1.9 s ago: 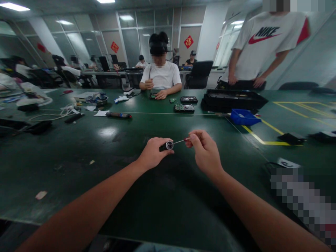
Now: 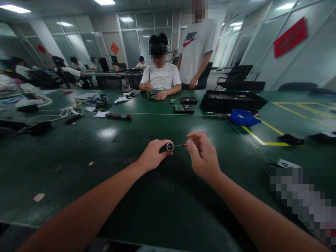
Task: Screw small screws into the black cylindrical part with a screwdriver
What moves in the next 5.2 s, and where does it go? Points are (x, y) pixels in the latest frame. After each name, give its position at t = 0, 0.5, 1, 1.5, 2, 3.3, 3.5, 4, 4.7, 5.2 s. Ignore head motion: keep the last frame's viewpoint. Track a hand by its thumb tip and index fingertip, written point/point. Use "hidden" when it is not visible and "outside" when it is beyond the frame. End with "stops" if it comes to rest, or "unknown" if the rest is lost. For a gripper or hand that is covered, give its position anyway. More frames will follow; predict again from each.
small red-handled screwdriver: (186, 144) (191, 139) (186, 141) (186, 145) (187, 146) (189, 139) (192, 140) (189, 140) (189, 143) (189, 145)
right hand: (188, 141)/(186, 137) (197, 131)/(193, 135) (188, 137)/(187, 139) (186, 144)/(184, 142) (189, 142)/(183, 143) (195, 134)/(190, 136) (199, 131)/(194, 136) (193, 135)/(190, 137) (186, 141)/(189, 144) (191, 140)/(188, 139)

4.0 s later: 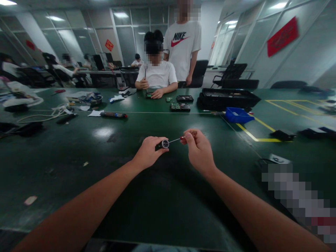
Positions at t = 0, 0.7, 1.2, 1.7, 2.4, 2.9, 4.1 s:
right hand: (186, 132)/(184, 134) (180, 138)/(183, 142) (185, 137)/(182, 136) (193, 129)/(189, 134) (186, 135)/(183, 136) (186, 135)/(184, 136) (183, 136)/(180, 137)

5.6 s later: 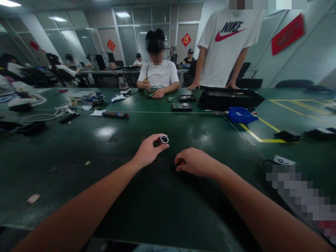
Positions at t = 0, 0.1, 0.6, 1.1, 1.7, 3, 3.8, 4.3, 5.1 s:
black cylindrical part with silver rim: (162, 140) (163, 141) (167, 147) (166, 149) (167, 150) (163, 144) stops
small red-handled screwdriver: (182, 162) (182, 162) (185, 146) (181, 148) (184, 144) (181, 138) (182, 139) (186, 136) (183, 143)
left hand: (168, 145)/(167, 137) (168, 146)/(168, 137) (172, 153)/(173, 144) (174, 156)/(177, 146) (174, 157)/(177, 147) (169, 149)/(170, 139) stops
right hand: (179, 168)/(177, 166) (179, 168)/(177, 167) (177, 146)/(173, 147) (174, 147)/(173, 151) (173, 149)/(175, 147) (184, 135)/(181, 135) (186, 134)/(182, 135) (193, 130)/(187, 132) (178, 140)/(187, 146)

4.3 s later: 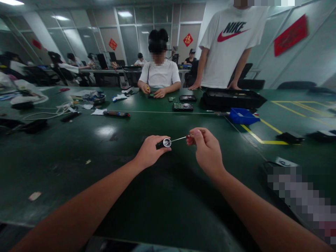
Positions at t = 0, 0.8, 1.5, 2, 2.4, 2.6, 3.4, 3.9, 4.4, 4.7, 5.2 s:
small red-handled screwdriver: (188, 137) (185, 143) (186, 143) (186, 138) (190, 136) (186, 137) (186, 142) (185, 142) (190, 137) (186, 138) (185, 143)
right hand: (195, 130)/(189, 132) (180, 140)/(188, 146) (183, 143)/(180, 141) (191, 132)/(185, 134) (198, 128)/(191, 132) (193, 131)/(188, 133) (181, 138)/(188, 145) (186, 138)/(183, 137) (197, 129)/(191, 133) (189, 133)/(186, 135) (183, 143)/(181, 142)

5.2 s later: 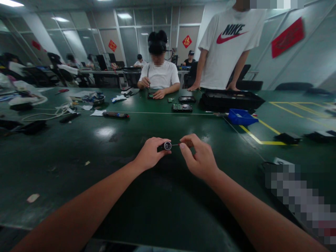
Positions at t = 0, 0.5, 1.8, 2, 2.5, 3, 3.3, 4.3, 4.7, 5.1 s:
small red-handled screwdriver: (184, 144) (187, 140) (183, 145) (184, 141) (191, 137) (186, 147) (178, 162) (182, 151) stops
small dark round insert: hidden hidden hidden hidden hidden (170, 165) (170, 165) (172, 148) hidden hidden
left hand: (171, 151)/(172, 142) (169, 150)/(171, 140) (171, 152)/(172, 143) (170, 151)/(171, 141) (168, 150)/(170, 141) (167, 147)/(168, 138) (167, 147)/(168, 138) (172, 152)/(174, 144) (172, 155)/(177, 147) (173, 154)/(177, 147)
right hand: (182, 144)/(180, 143) (194, 130)/(188, 136) (183, 141)/(180, 143) (188, 136)/(184, 136) (197, 130)/(192, 134) (180, 147)/(177, 148) (172, 165)/(170, 165) (175, 152)/(175, 152) (174, 152)/(175, 156) (175, 152)/(174, 157)

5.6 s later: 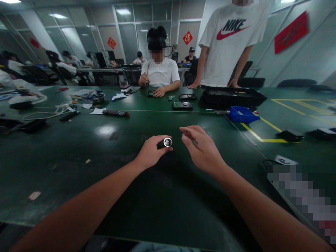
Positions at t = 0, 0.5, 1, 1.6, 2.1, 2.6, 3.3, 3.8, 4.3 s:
small red-handled screwdriver: (189, 136) (186, 138) (185, 140) (184, 142) (185, 137) (187, 135) (185, 141) (185, 143) (185, 138)
right hand: (184, 136)/(179, 131) (188, 136)/(186, 132) (181, 139)/(184, 139) (182, 145)/(179, 140) (189, 132)/(185, 133) (194, 129)/(189, 131) (179, 139)/(188, 144) (182, 140)/(181, 142) (189, 134)/(186, 132)

